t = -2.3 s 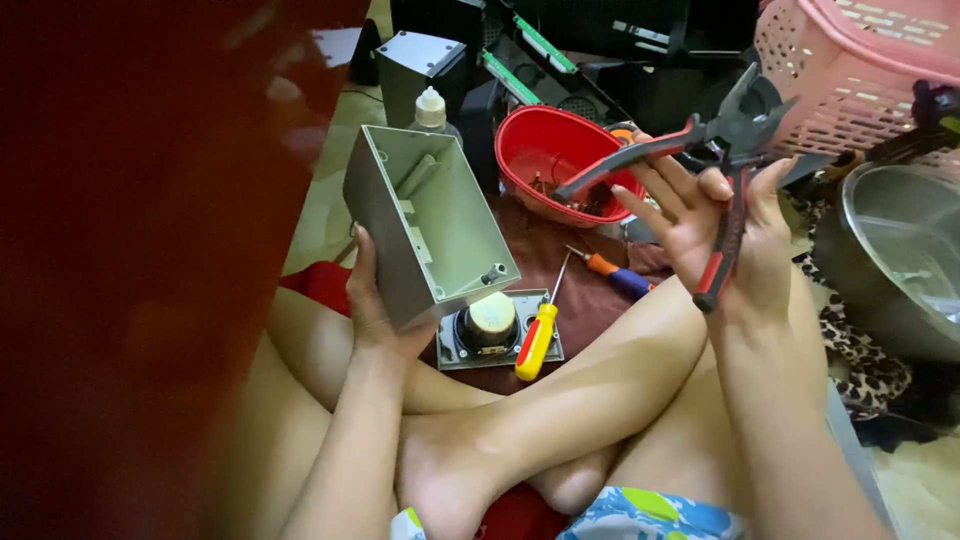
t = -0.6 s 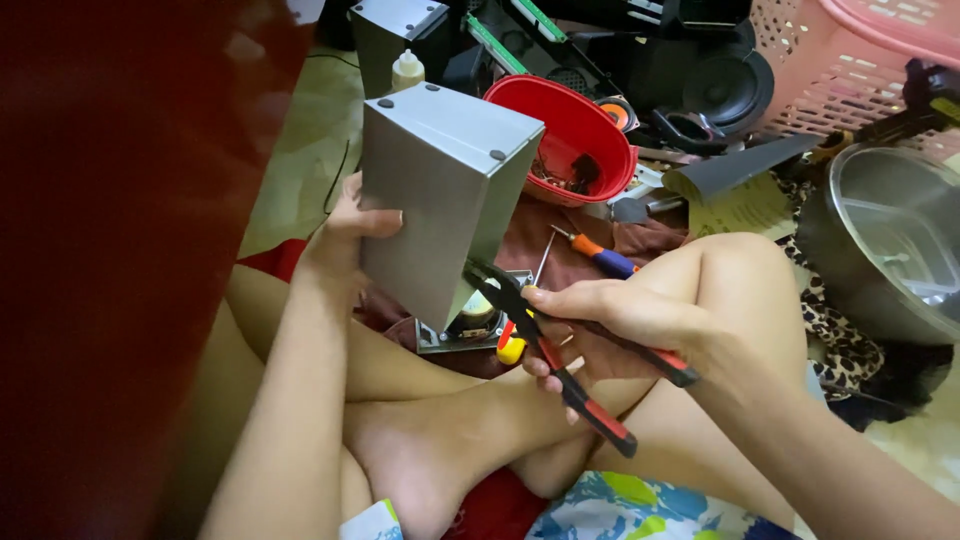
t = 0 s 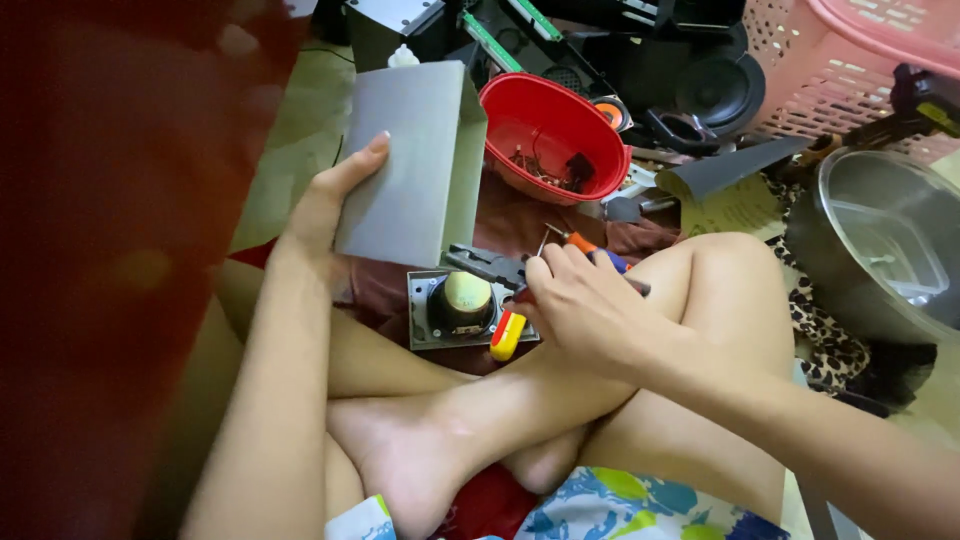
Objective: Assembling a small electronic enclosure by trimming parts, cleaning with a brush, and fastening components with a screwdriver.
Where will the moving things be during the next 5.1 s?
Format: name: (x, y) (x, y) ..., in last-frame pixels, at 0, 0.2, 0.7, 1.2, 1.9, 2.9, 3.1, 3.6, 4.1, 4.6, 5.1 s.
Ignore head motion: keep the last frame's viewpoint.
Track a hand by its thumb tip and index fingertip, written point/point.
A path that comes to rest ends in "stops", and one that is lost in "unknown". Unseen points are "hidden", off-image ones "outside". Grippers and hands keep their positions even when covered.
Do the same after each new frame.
gray plastic speaker enclosure: (411, 165) (409, 180) (496, 94) (470, 209) (409, 203) (458, 193) (459, 194) (463, 209) (456, 199) (445, 202) (383, 180)
red and black pliers: (522, 276) (526, 269) (597, 241) (605, 265) (551, 266) (590, 199) (584, 208) (584, 227) (592, 213) (579, 217) (623, 205)
left hand: (379, 142)/(392, 158) (380, 145)/(386, 156) (320, 132)/(385, 161) (344, 154)/(429, 161) (343, 172)/(354, 176) (423, 171)/(412, 195) (428, 161)/(414, 180) (429, 183)/(414, 201) (423, 170)/(409, 193) (416, 171)/(393, 194) (333, 163)/(332, 166)
right hand: (518, 311)/(546, 289) (528, 297)/(554, 274) (587, 236)/(586, 264) (631, 221)/(578, 251) (547, 248)/(542, 291) (567, 224)/(605, 221) (573, 242)/(603, 227) (570, 268)/(592, 262) (600, 265)/(614, 249) (592, 276)/(603, 254) (637, 265)/(651, 248)

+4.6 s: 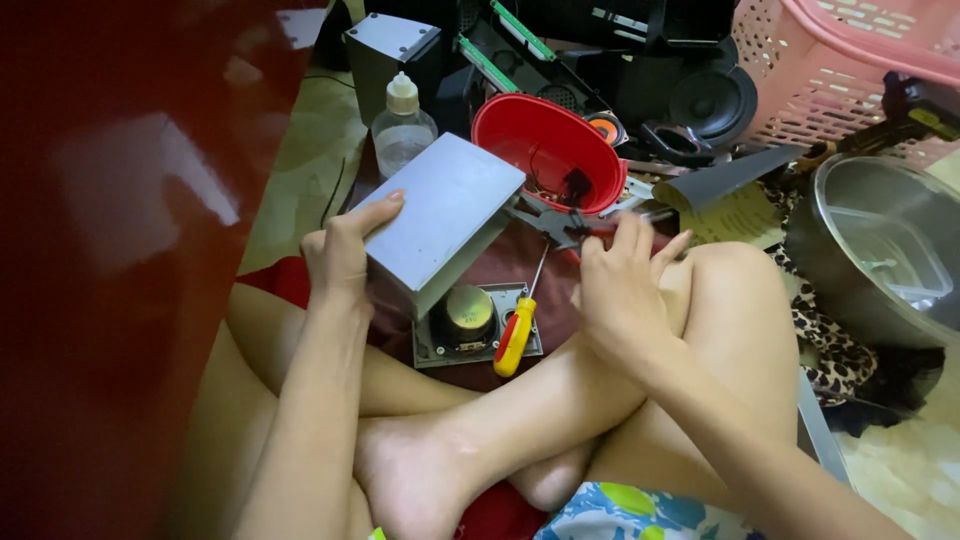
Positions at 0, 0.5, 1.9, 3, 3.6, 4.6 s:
gray plastic speaker enclosure: (439, 222) (379, 201) (429, 219) (403, 251) (399, 254) (412, 259)
red and black pliers: (573, 231) (616, 218) (506, 244) (530, 286) (542, 281) (559, 256)
left hand: (410, 193)/(389, 215) (329, 187)/(329, 189) (370, 218)/(375, 210) (331, 224)/(347, 218) (327, 216)/(338, 211) (367, 228)/(375, 241)
right hand: (589, 289)/(598, 267) (632, 277)/(646, 259) (534, 240)/(508, 235) (547, 283)/(544, 312) (543, 296)/(546, 307) (580, 290)/(600, 282)

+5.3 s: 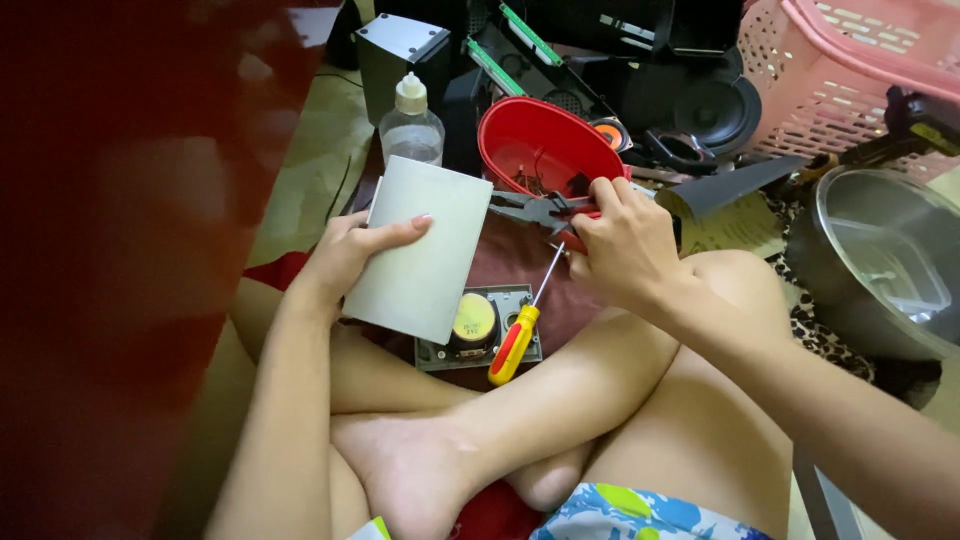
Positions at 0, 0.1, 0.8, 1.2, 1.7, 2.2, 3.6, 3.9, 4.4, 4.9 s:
gray plastic speaker enclosure: (418, 249) (416, 247) (370, 231) (392, 244) (401, 254) (393, 255) (404, 261) (404, 257) (405, 264) (410, 271)
red and black pliers: (558, 214) (555, 208) (587, 189) (506, 301) (515, 303) (515, 294) (510, 299) (513, 297) (515, 300) (524, 297)
left hand: (435, 226)/(412, 239) (432, 224)/(409, 240) (358, 204)/(354, 214) (364, 247)/(357, 217) (392, 251)/(388, 218) (387, 243)/(382, 214) (370, 228)/(378, 233) (371, 223)/(379, 228) (376, 223)/(388, 236) (385, 231)/(396, 249)
right hand: (568, 244)/(589, 232) (575, 243)/(585, 222) (581, 247)/(574, 251) (545, 314)/(501, 339) (545, 312)/(512, 340) (524, 321)/(487, 345) (543, 301)/(528, 319) (552, 297)/(537, 316) (550, 295)/(535, 316) (554, 297)/(543, 315)

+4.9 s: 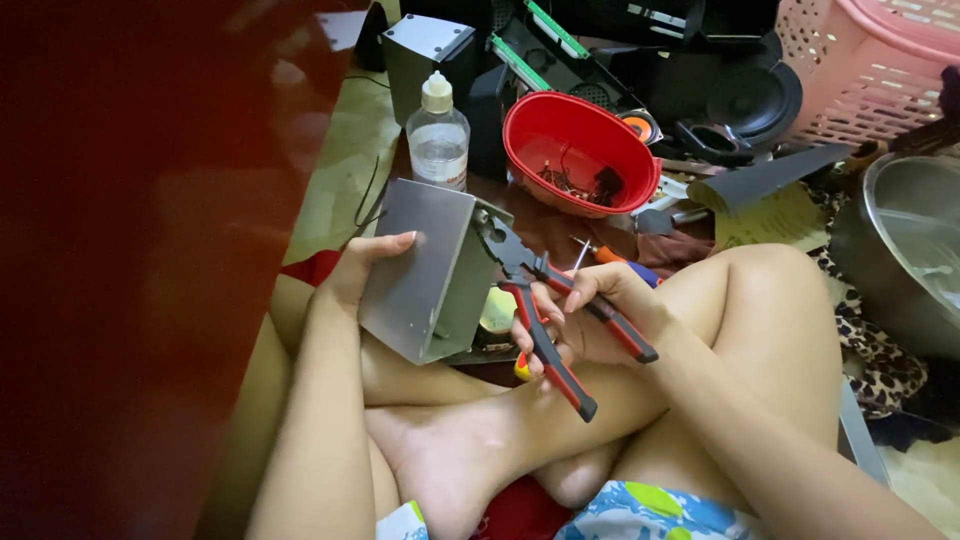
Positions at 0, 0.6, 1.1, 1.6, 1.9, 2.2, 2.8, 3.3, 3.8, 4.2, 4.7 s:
gray plastic speaker enclosure: (432, 270) (436, 271) (454, 246) (483, 251) (503, 244) (515, 240) (506, 213) (494, 228) (497, 222) (500, 225) (482, 229)
red and black pliers: (546, 297) (562, 294) (631, 255) (623, 206) (631, 202) (645, 204) (668, 238) (640, 287) (632, 287) (637, 281) (625, 282)
left hand: (407, 231)/(418, 248) (409, 231)/(418, 248) (442, 207)/(453, 218) (477, 194)/(473, 212) (505, 194)/(494, 214) (527, 197)/(502, 220) (509, 262)/(483, 181) (479, 262)/(474, 201) (468, 259)/(480, 196) (465, 246)/(480, 195) (469, 234)/(472, 195)
right hand: (577, 297)/(565, 315) (599, 294)/(589, 321) (615, 235)/(659, 276) (650, 232)/(667, 223) (658, 234)/(669, 212) (678, 243)/(676, 220) (676, 242)/(692, 276) (662, 295)/(676, 328) (645, 289)/(661, 315) (641, 275)/(668, 313) (617, 302)/(640, 322)

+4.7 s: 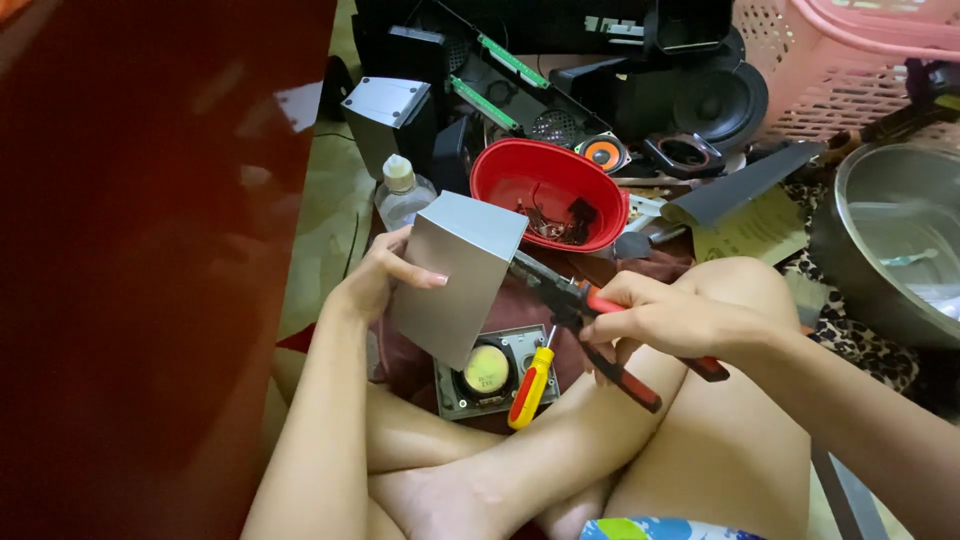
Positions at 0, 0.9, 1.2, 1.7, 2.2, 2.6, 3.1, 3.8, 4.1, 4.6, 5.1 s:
gray plastic speaker enclosure: (456, 279) (453, 282) (460, 286) (430, 281) (455, 266) (449, 270) (435, 269) (471, 276) (500, 269) (543, 284) (565, 247)
red and black pliers: (597, 318) (608, 310) (625, 304) (644, 275) (569, 314) (561, 322) (559, 320) (578, 332) stops
left hand: (443, 287)/(443, 247) (446, 275)/(453, 239) (449, 273)/(453, 237) (405, 256)/(420, 255) (378, 268)/(416, 258) (391, 268)/(431, 259) (400, 263)/(444, 260) (433, 257)/(477, 265) (445, 248)/(489, 260) (462, 209)/(494, 270) (554, 194)/(529, 232)
right hand: (592, 338)/(614, 357) (607, 321)/(620, 328) (626, 318)/(638, 345) (660, 292)/(659, 315) (575, 336)/(599, 316) (561, 347)/(579, 316) (561, 342)/(579, 317) (575, 288)/(570, 294) (576, 244)/(545, 319) (590, 276)/(588, 316) (749, 210)/(746, 218)

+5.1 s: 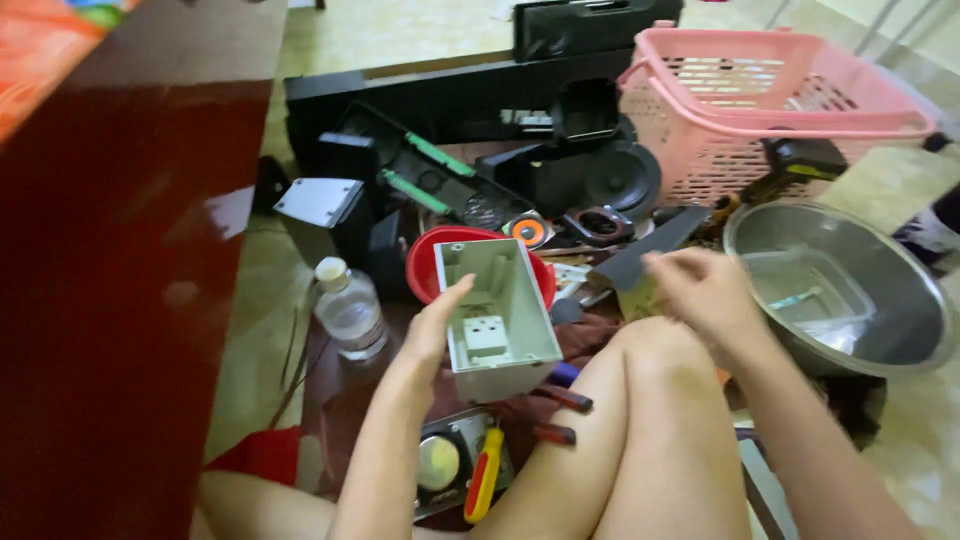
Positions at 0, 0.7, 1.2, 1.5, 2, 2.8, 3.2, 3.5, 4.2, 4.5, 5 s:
gray plastic speaker enclosure: (497, 318) (459, 285) (446, 284) (436, 295) (389, 381) (397, 375) stops
teal and white toothbrush: (795, 299) (809, 281) (815, 273) (818, 269) (512, 262) (393, 373) (404, 348) (408, 355) (417, 363) (418, 364) (424, 368)
left hand: (476, 272)/(463, 305) (428, 259)/(450, 279) (417, 251)/(437, 284) (402, 265)/(427, 296) (345, 347)/(379, 369) (354, 321)/(381, 372) (361, 314)/(383, 367) (349, 315)/(372, 369) (361, 317)/(371, 368) stops
right hand: (654, 263)/(654, 269) (774, 297)/(785, 307) (795, 285)/(799, 288) (803, 270)/(802, 267) (564, 332)/(549, 343) (453, 363)/(440, 358) (414, 350)/(406, 334) (425, 342)/(416, 345) (431, 354)/(426, 361) stops

